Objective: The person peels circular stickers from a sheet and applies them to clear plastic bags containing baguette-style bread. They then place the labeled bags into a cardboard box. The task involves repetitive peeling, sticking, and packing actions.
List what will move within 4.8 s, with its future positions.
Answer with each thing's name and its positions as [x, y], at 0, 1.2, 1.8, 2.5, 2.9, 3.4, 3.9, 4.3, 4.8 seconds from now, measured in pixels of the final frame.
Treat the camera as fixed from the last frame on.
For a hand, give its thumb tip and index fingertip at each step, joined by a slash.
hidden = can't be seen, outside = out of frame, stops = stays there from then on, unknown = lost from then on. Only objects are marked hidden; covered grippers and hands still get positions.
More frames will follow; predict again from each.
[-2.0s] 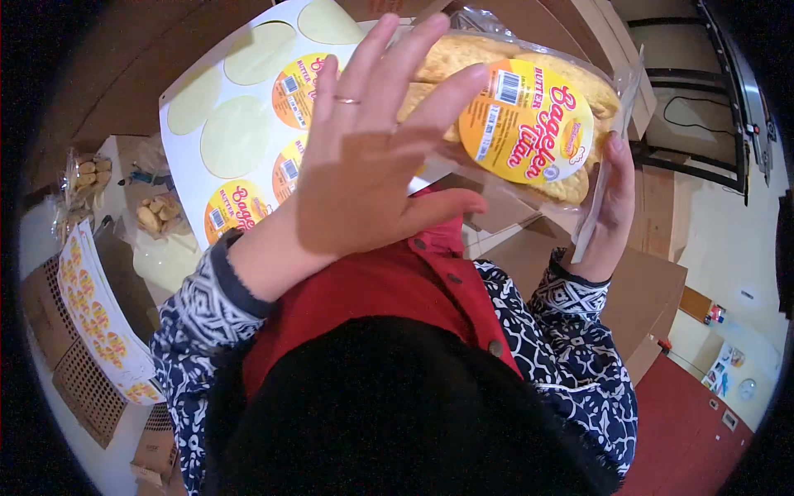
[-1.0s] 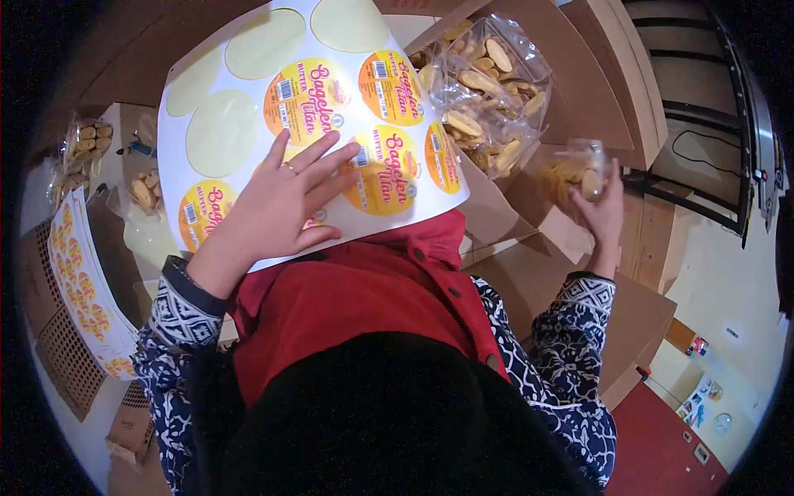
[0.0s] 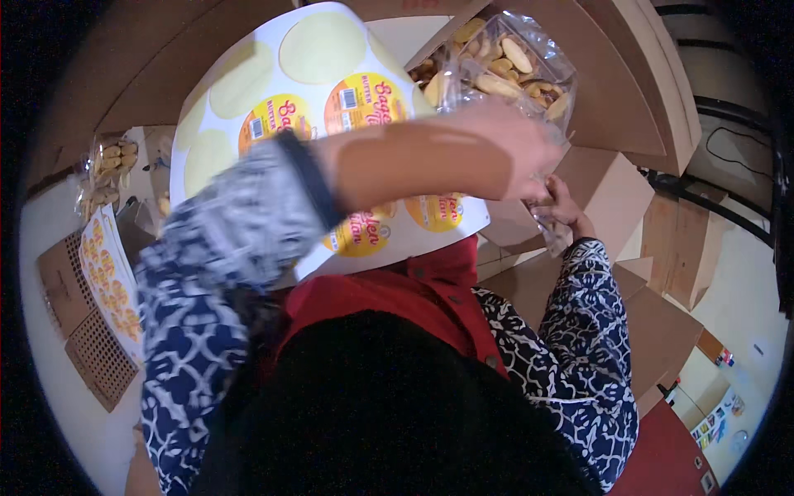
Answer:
clear bag of bread: [168, 216] [168, 216] [168, 216] [168, 216] [177, 209] [68, 288] [399, 273] [596, 198] [586, 166]
left hand: [525, 188]/[536, 158] [618, 368]/[636, 346] [481, 453]/[465, 435] [134, 212]/[129, 210] [161, 236]/[160, 233] unknown
right hand: [532, 212]/[543, 174] [532, 166]/[547, 147] [507, 156]/[515, 127] [508, 144]/[512, 112] [496, 142]/[503, 107] [445, 168]/[442, 124] [426, 373]/[392, 225] [630, 279]/[706, 209] [576, 176]/[619, 168]

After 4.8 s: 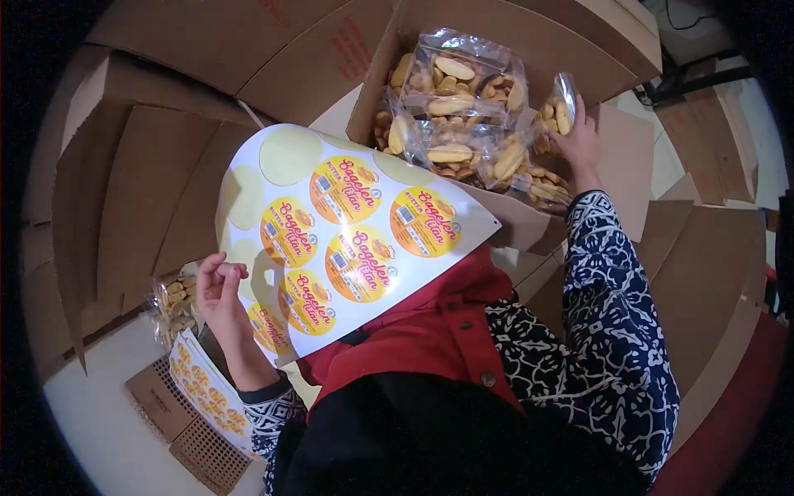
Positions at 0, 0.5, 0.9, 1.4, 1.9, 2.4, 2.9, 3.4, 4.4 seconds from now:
clear bag of bread: [557, 115] [544, 126] [535, 120] [525, 157] hidden hidden hidden [535, 116] hidden
clear bag of bread: [222, 284] [222, 284] [222, 284] [225, 286] [131, 408] [295, 345] [430, 275] [577, 86] [551, 110]
left hand: [233, 270]/[222, 254] [198, 310]/[198, 303] [255, 314]/[254, 316] [237, 275]/[241, 274] [127, 421]/[128, 405] [225, 182]/[260, 185] [358, 242]/[355, 220] [369, 267]/[365, 240] [282, 288]/[261, 268]
right hand: [550, 129]/[580, 97] [533, 141]/[550, 111] [533, 123]/[552, 100] [512, 113]/[516, 85] [342, 177]/[315, 158] [335, 307]/[266, 224] [514, 304]/[452, 149] [570, 101]/[614, 75] [493, 112]/[493, 105]

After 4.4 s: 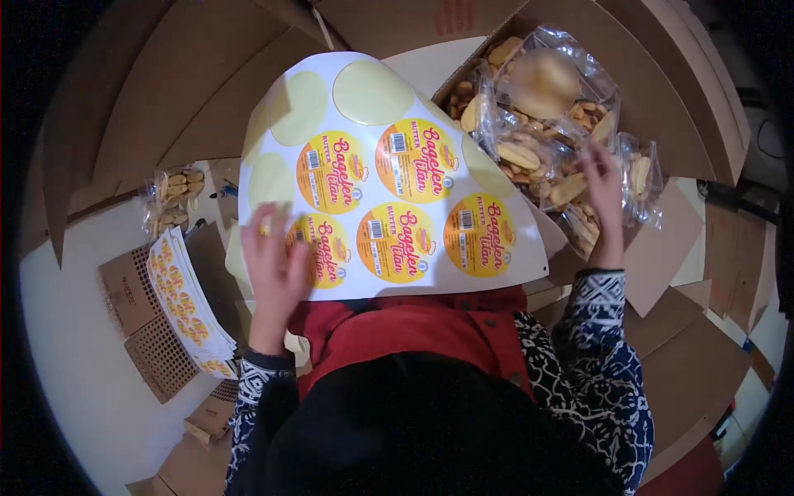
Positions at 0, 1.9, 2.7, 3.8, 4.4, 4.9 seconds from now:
sheet of round yellow stickers: [378, 186] [253, 265] [254, 269] [248, 275] stops
left hand: [302, 245]/[286, 216] [295, 290]/[288, 296] [293, 269]/[295, 267] [302, 274]/[292, 273] [305, 271]/[302, 266] [306, 272]/[303, 268]

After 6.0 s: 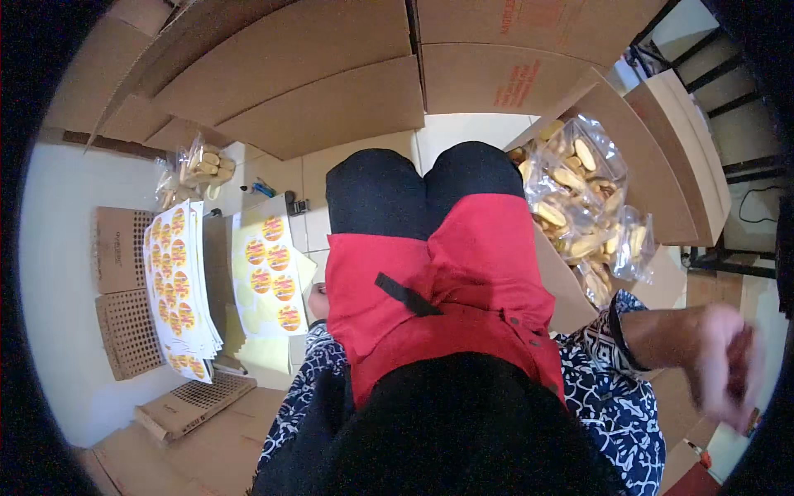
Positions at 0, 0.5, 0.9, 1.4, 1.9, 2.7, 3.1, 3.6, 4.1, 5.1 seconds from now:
left hand: [325, 288]/[323, 286] [318, 285]/[317, 284] [317, 285]/[316, 289] [319, 286]/[316, 286] [321, 285]/[319, 286] [317, 294]/[315, 294] [320, 286]/[319, 287] [324, 282]/[310, 279] stops
right hand: [750, 402]/[745, 371] [765, 356]/[757, 325] [770, 293]/[759, 265] [765, 315]/[741, 294] [752, 374]/[746, 353] [756, 386]/[754, 349] unknown

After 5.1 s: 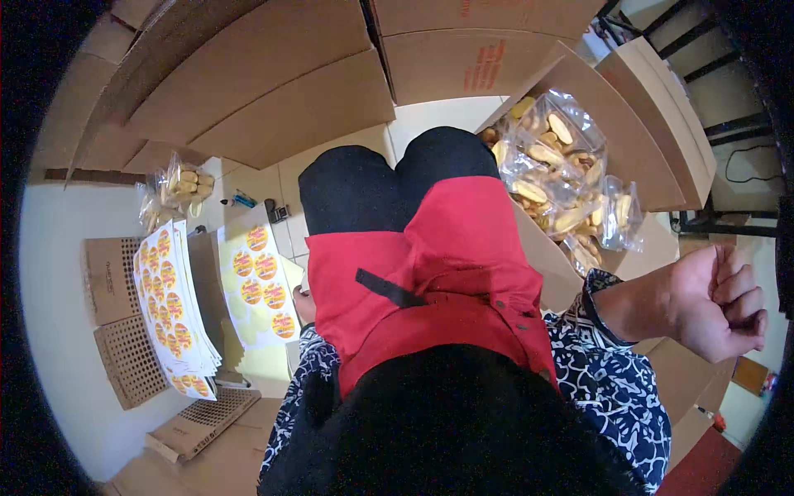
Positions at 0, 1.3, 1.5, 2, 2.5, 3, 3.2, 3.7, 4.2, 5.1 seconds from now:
brown cardboard box with raised flaps: hidden hidden hidden hidden [622, 335] [622, 335] [622, 335] [622, 335] [622, 335] [599, 353]
left hand: [307, 289]/[299, 284] [313, 283]/[311, 285] [307, 277]/[302, 278] [379, 72]/[376, 66] [494, 138]/[482, 132] [467, 129]/[456, 110] [445, 138]/[431, 141] [451, 94]/[451, 96] [467, 78]/[465, 80] [503, 107]/[492, 101]
right hand: [758, 340]/[730, 331] [736, 380]/[725, 349] [752, 310]/[731, 286] [617, 230]/[609, 232] [559, 303]/[578, 312] [561, 307]/[578, 306] [582, 302]/[578, 304] [600, 292]/[604, 295] outside [582, 438]/[583, 442]

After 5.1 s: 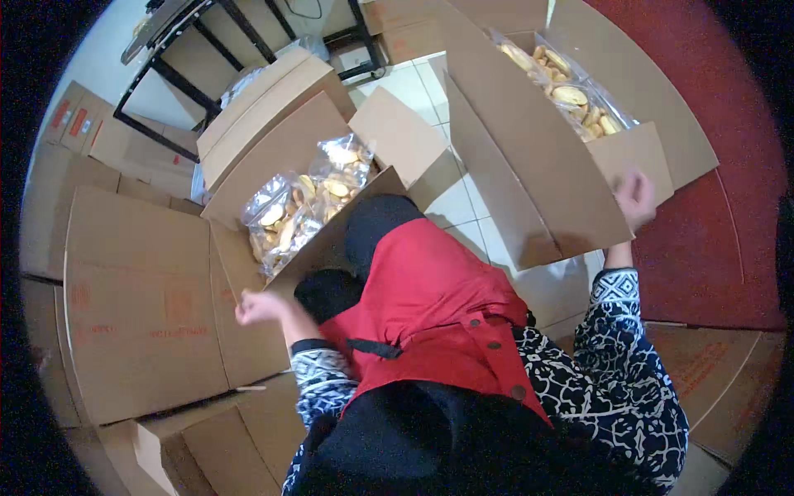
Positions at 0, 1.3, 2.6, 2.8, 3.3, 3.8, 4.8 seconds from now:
open cardboard box of bread bags: [568, 105] [574, 111] [606, 173] [609, 177] [585, 146] [585, 146] hidden
brown cardboard box with raised flaps: [496, 198] [523, 218] [488, 156] [479, 142] [457, 116] [457, 116] [496, 179]
left hand: [244, 294]/[240, 304] [546, 157]/[571, 129] [590, 271]/[630, 263] [493, 242]/[508, 205] [375, 271]/[369, 256] [349, 294]/[347, 279] [348, 312]/[347, 298]
right hand: [631, 175]/[636, 170] [588, 221]/[580, 212] [533, 261]/[530, 268] [522, 279]/[526, 287] [410, 155]/[409, 151] [433, 100]/[428, 92] [500, 86]/[509, 79]

